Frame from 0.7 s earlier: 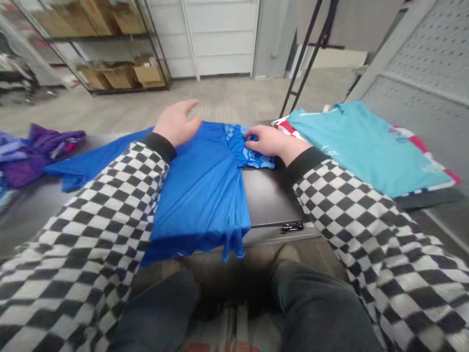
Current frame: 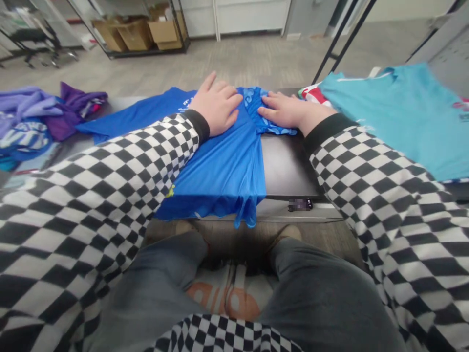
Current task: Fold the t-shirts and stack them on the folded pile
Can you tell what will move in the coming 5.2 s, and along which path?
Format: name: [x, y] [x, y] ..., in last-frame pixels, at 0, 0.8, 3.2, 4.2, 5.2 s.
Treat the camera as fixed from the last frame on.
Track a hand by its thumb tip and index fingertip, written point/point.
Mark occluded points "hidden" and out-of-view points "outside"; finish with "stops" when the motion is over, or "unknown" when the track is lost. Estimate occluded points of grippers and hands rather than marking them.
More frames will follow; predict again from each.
blue t-shirt with patterned sleeve: [202, 154] [175, 161] [178, 167] stops
left hand: [238, 113]/[243, 99] [216, 190]/[218, 170] [109, 180]/[120, 191] [104, 186]/[104, 192] [105, 186]/[105, 193]
right hand: [259, 105]/[271, 113] [236, 188]/[231, 169] [246, 185]/[255, 187] [262, 184]/[263, 182] [269, 179]/[267, 180]

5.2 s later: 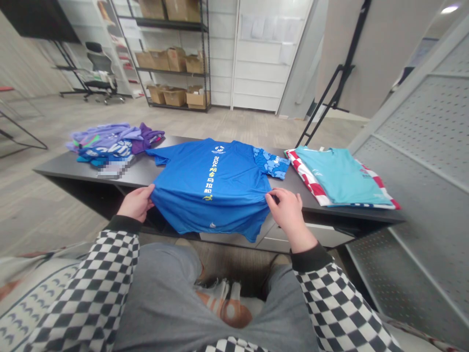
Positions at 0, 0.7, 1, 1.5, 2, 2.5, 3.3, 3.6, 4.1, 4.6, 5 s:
blue t-shirt with patterned sleeve: [213, 181] [212, 181] [214, 181] [213, 181] [209, 182] [212, 180] [216, 183] [218, 183] [224, 186] stops
left hand: [158, 185]/[155, 190] [152, 187]/[148, 184] [191, 167]/[191, 161] [197, 163]/[193, 159] [174, 151]/[170, 152] [171, 143]/[170, 141] [222, 156]/[220, 149] [245, 154]/[243, 150] [260, 159]/[256, 151] [264, 161]/[264, 154] [258, 153]/[259, 147]
right hand: [267, 195]/[265, 196] [268, 191]/[264, 184] [268, 181]/[263, 180] [263, 183]/[258, 181] [264, 185]/[266, 182] [265, 181]/[268, 178] [264, 179]/[266, 178] [264, 178]/[268, 176] [265, 178]/[272, 177] [263, 179]/[264, 176] [265, 178]/[266, 178]

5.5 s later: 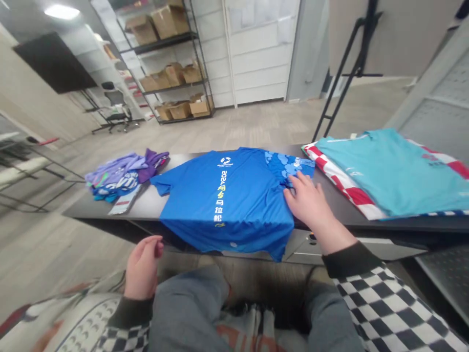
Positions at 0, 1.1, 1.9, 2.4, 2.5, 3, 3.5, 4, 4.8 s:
blue t-shirt with patterned sleeve: [226, 198] [226, 203] [229, 200] [232, 201] [234, 201] [238, 205] [236, 207] [236, 210] [242, 201]
left hand: [158, 231]/[161, 230] [173, 221]/[174, 223] [167, 176]/[161, 176] unknown
right hand: [286, 186]/[287, 178] [291, 219]/[282, 204] [282, 212]/[281, 196] [283, 213]/[274, 197] [284, 214]/[274, 198] [279, 202]/[271, 190] [209, 159]/[216, 160] [219, 150]/[222, 152] [226, 157]/[230, 160]

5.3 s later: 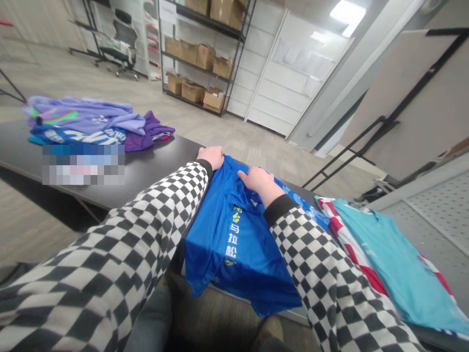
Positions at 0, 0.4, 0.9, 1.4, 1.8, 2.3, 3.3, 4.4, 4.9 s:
blue t-shirt with patterned sleeve: [238, 227] [240, 227] [237, 227] [240, 224] [245, 219] [247, 218] stops
left hand: [222, 157]/[222, 159] [221, 156]/[221, 156] [230, 158]/[229, 157] [240, 179]/[240, 168] [242, 180]/[242, 167] [242, 180]/[241, 167] [242, 180]/[242, 167] [243, 180]/[242, 167] [243, 181]/[244, 170]
right hand: [240, 173]/[247, 179] [263, 186]/[264, 189] [265, 189]/[264, 191] [265, 183]/[264, 178] [222, 259]/[219, 260] [231, 258]/[227, 261] [225, 255]/[223, 256] [237, 250]/[230, 252] [248, 254]/[239, 254]

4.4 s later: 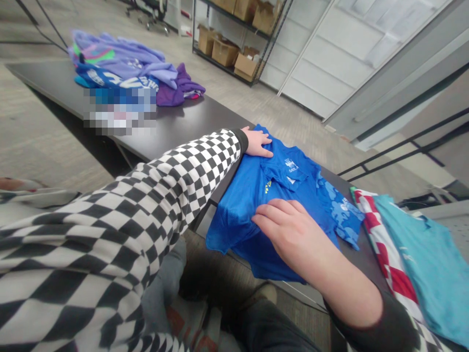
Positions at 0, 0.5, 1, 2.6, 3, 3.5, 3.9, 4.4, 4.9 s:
blue t-shirt with patterned sleeve: [274, 193] [275, 194] [278, 208] [273, 210] [272, 209] [273, 209] [276, 209] [265, 206] [265, 204]
left hand: [273, 156]/[273, 142] [272, 157]/[275, 146] [282, 166]/[283, 157] [290, 192]/[294, 174] [293, 200]/[295, 193] [296, 200]/[292, 192] [306, 206]/[297, 204] [274, 159]/[274, 149] [274, 159]/[276, 145]
right hand: [260, 222]/[252, 222] [274, 227]/[264, 226] [297, 185]/[291, 181] unknown

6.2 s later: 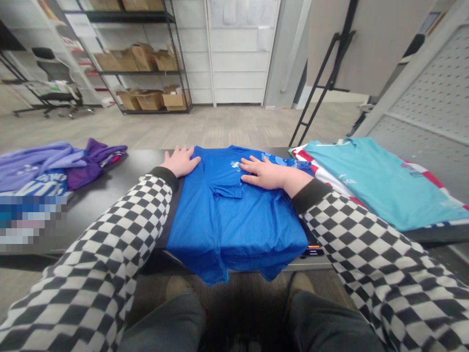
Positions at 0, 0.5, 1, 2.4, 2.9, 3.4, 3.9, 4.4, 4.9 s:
blue t-shirt with patterned sleeve: [234, 207] [236, 209] [235, 210] [240, 213] [231, 214] [227, 213] [226, 212] [221, 209] [221, 205]
left hand: [201, 156]/[196, 147] [214, 167]/[212, 155] [214, 167]/[212, 155] [220, 169]/[224, 165] [196, 156]/[200, 159] [206, 166]/[199, 170] [206, 166]/[206, 162] [216, 170]/[218, 170] [261, 263]/[266, 274]
right hand: [240, 179]/[234, 168] [229, 198]/[233, 199] [230, 202]/[235, 204] [250, 138]/[249, 132] [233, 153]/[230, 151] [241, 153]/[243, 155] [241, 147]/[240, 145] [226, 174]/[225, 164] [225, 174]/[223, 164]

